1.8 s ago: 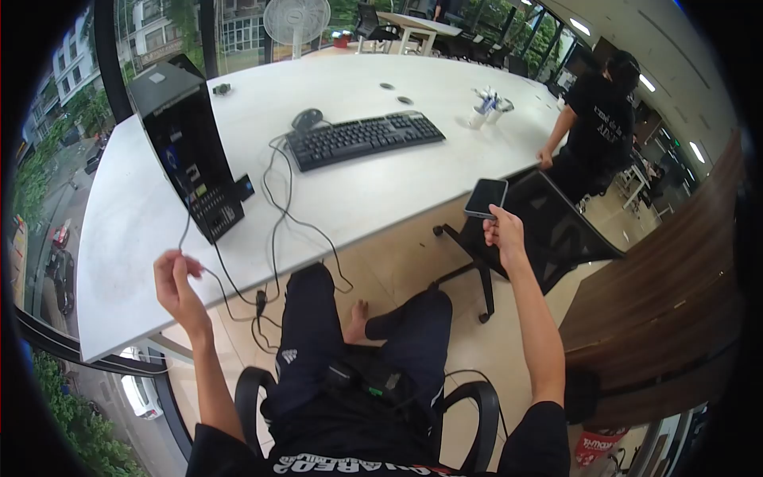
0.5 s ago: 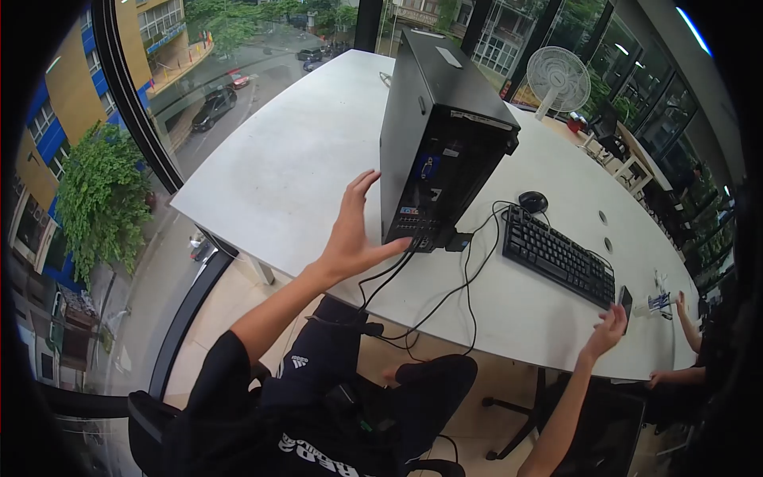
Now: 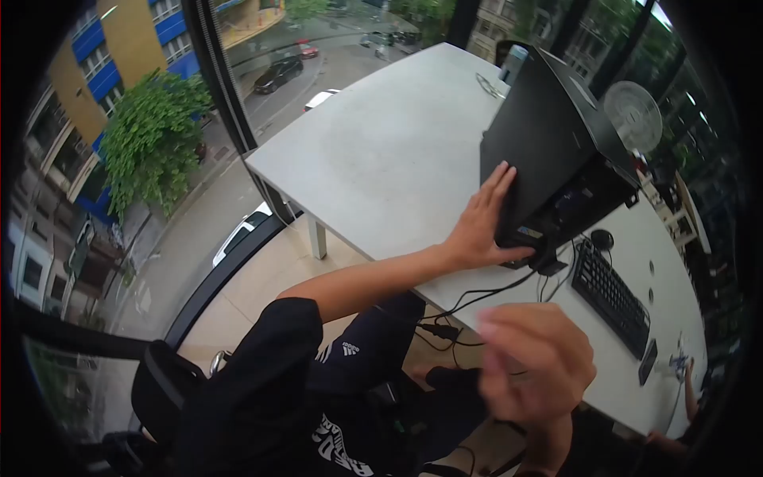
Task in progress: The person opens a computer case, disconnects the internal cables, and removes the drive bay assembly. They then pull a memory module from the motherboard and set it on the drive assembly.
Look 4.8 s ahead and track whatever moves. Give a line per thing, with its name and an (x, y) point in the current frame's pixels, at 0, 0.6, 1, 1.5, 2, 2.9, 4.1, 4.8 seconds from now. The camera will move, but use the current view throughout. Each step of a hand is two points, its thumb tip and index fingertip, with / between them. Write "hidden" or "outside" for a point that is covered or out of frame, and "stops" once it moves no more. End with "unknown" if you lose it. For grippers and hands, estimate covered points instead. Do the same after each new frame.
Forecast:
black computer case: (554, 161) (557, 172) (548, 184) (561, 175) (561, 178) (553, 185) (551, 180) (546, 189)
black USB cables: (483, 298) (483, 298) (483, 298) (491, 288) (573, 348) (578, 348) (545, 331) (530, 301)
left hand: (525, 253)/(510, 168) (526, 251)/(511, 167) (524, 254)/(511, 176) (526, 250)/(512, 166) (527, 248)/(512, 166) (526, 249)/(512, 171) (512, 239)/(506, 190) (520, 255)/(501, 189)
right hand: (487, 341)/(487, 319) (402, 379)/(386, 386) (419, 411)/(410, 405) (553, 245)/(534, 265) (598, 326)/(577, 336) (586, 349)/(590, 323) (596, 315)/(605, 289) (549, 268)/(549, 259)

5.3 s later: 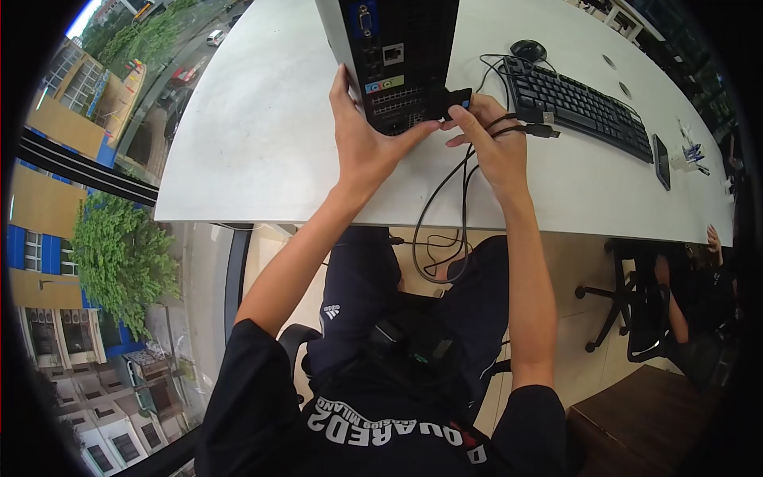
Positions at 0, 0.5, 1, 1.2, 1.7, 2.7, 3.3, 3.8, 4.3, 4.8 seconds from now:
black computer case: (391, 50) (393, 58) (392, 61) (392, 54) (380, 10) outside (237, 21) (246, 15) (259, 11) (242, 23)
black USB cables: (469, 155) (462, 155) (460, 165) (447, 176) (430, 187) (395, 189) (399, 190) (407, 190) (407, 180) (303, 105)
left hand: (432, 128)/(346, 70) (434, 126)/(342, 70) (432, 127)/(341, 69) (428, 124)/(335, 69) (417, 124)/(321, 70) (374, 60)/(217, 40) (251, 86)/(171, 50) (211, 93)/(168, 44) unknown
right hand: (454, 108)/(451, 100) (454, 107)/(444, 99) (456, 124)/(437, 112) (446, 136)/(438, 115) (433, 143)/(436, 113) (371, 178)/(376, 147) (380, 184)/(365, 155) (382, 184)/(360, 163) (381, 175)/(356, 159) (285, 10)/outside

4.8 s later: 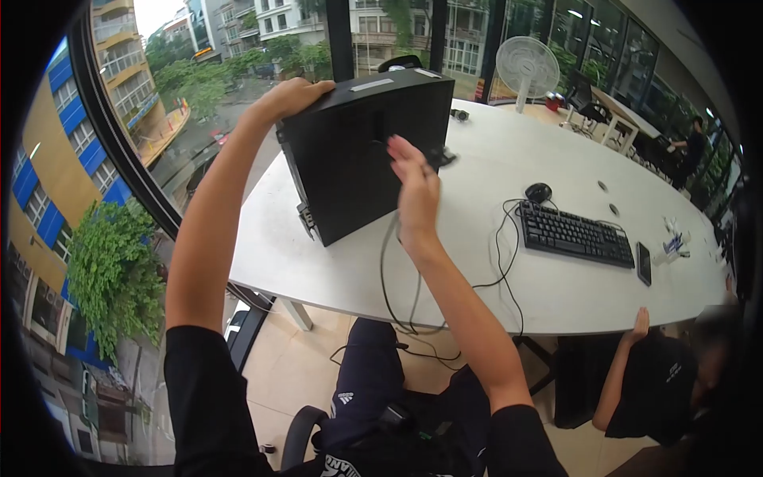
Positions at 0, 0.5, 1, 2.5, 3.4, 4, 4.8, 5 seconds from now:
black computer case: (364, 153) (361, 153) (356, 133) (375, 161) (370, 173) (365, 164) (374, 161) (377, 154)
computer side panel: (367, 161) (366, 159) (383, 176) (417, 269) stops
black USB cables: (399, 233) (382, 235) (392, 244) (467, 333) (565, 309) (508, 303) (573, 284) (585, 156)
left hand: (332, 84)/(312, 104) (332, 83)/(314, 107) (334, 85)/(315, 100) (330, 84)/(321, 95) (328, 83)/(310, 90) (300, 84)/(313, 76) (320, 81)/(314, 93) (321, 81)/(316, 94)
right hand: (405, 162)/(395, 139) (382, 133)/(366, 126) (401, 161)/(388, 156) (461, 307)/(437, 321) (537, 297)/(528, 296) (502, 295)/(509, 291) (566, 285)/(566, 280) (582, 166)/(582, 155)

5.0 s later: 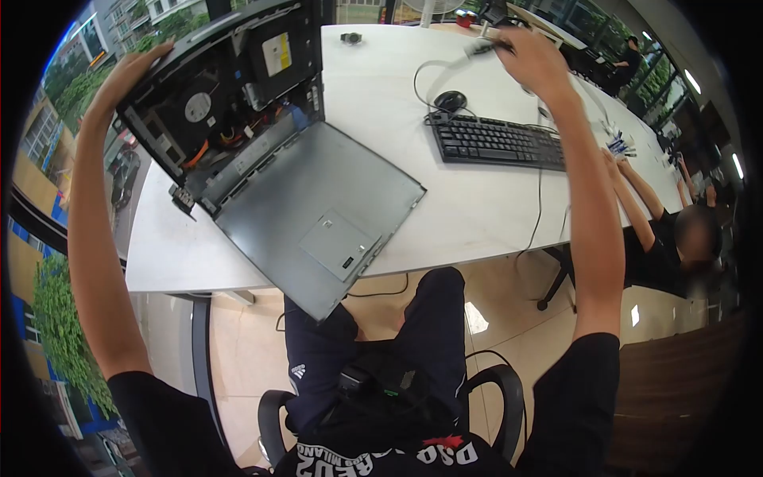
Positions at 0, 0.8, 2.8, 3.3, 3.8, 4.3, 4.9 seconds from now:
black computer case: (227, 101) (228, 106) (227, 108) (221, 105) (228, 99) (254, 75) (254, 75)
black USB cables: (501, 50) (444, 99) stops
left hand: (164, 46)/(168, 60) (170, 47)/(160, 72) (172, 46)/(158, 73) (171, 48)/(158, 72) (170, 44)/(166, 71) (221, 36)/(215, 34) (252, 65)/(228, 77)
right hand: (498, 61)/(497, 50) (408, 149)/(404, 137) (320, 251)/(304, 221) (248, 161)/(242, 138) (383, 121)/(383, 109) (425, 132)/(419, 131) (425, 134)/(420, 133)

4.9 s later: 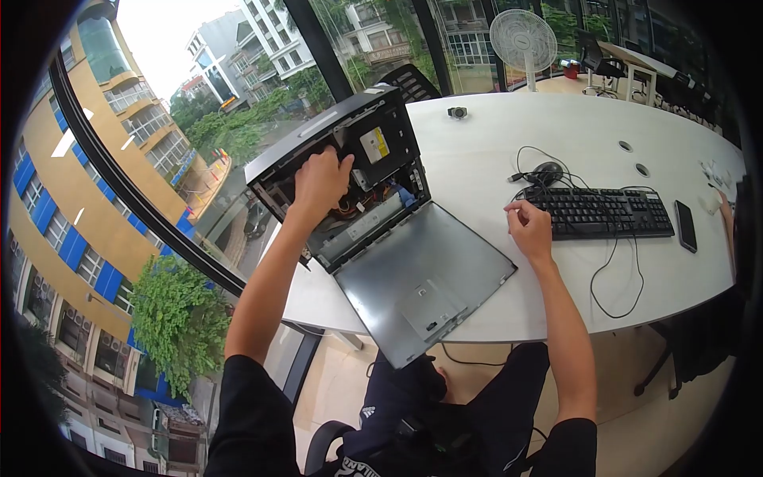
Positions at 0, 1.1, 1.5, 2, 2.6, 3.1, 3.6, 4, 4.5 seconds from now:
optical drive assembly: (377, 145) (381, 156) (423, 228) (423, 241) (429, 232) (427, 232) (432, 231) stops
left hand: (352, 158)/(335, 166) (347, 169)/(338, 177) (374, 240)/(366, 243) (384, 265)/(379, 264) (393, 263)/(392, 255) (398, 246)/(388, 232) (409, 265)/(406, 243) (411, 261)/(408, 241) (415, 259)/(412, 238)

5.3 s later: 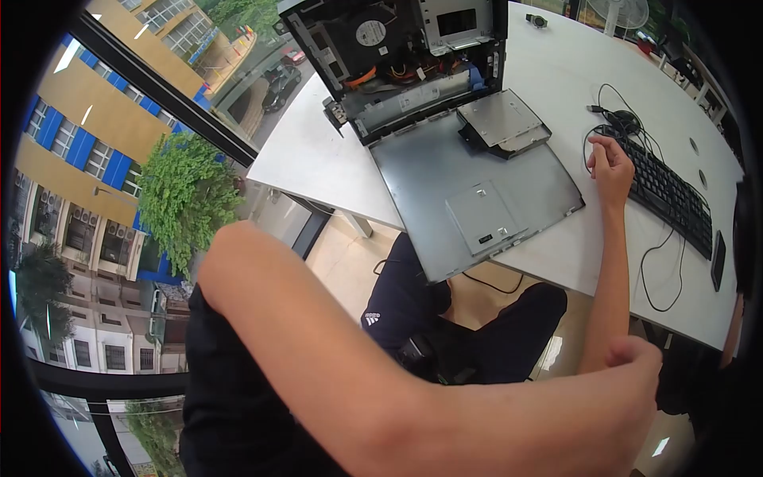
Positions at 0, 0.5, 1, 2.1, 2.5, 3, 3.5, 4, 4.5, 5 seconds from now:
orange SATA cable: (361, 79) (361, 79) (361, 79) (375, 84) (433, 145) (475, 153) (548, 129) (534, 136) (525, 139) (524, 134)
left hand: (564, 428)/(549, 417) (510, 411)/(594, 394) (385, 100)/(365, 78) (375, 96)/(367, 100) (428, 153)/(422, 152) (465, 156)/(470, 153) (525, 129)/(538, 123) (502, 138)/(516, 131) (514, 147)/(523, 132) (510, 146)/(526, 135)
right hand: (596, 143)/(589, 139) (597, 144)/(590, 139) (596, 144)/(588, 140) (600, 145)/(593, 146) (599, 146)/(593, 146) (593, 144)/(590, 139) (565, 140)/(571, 118) (553, 139)/(553, 118) (545, 147)/(542, 134) (540, 152)/(539, 135)

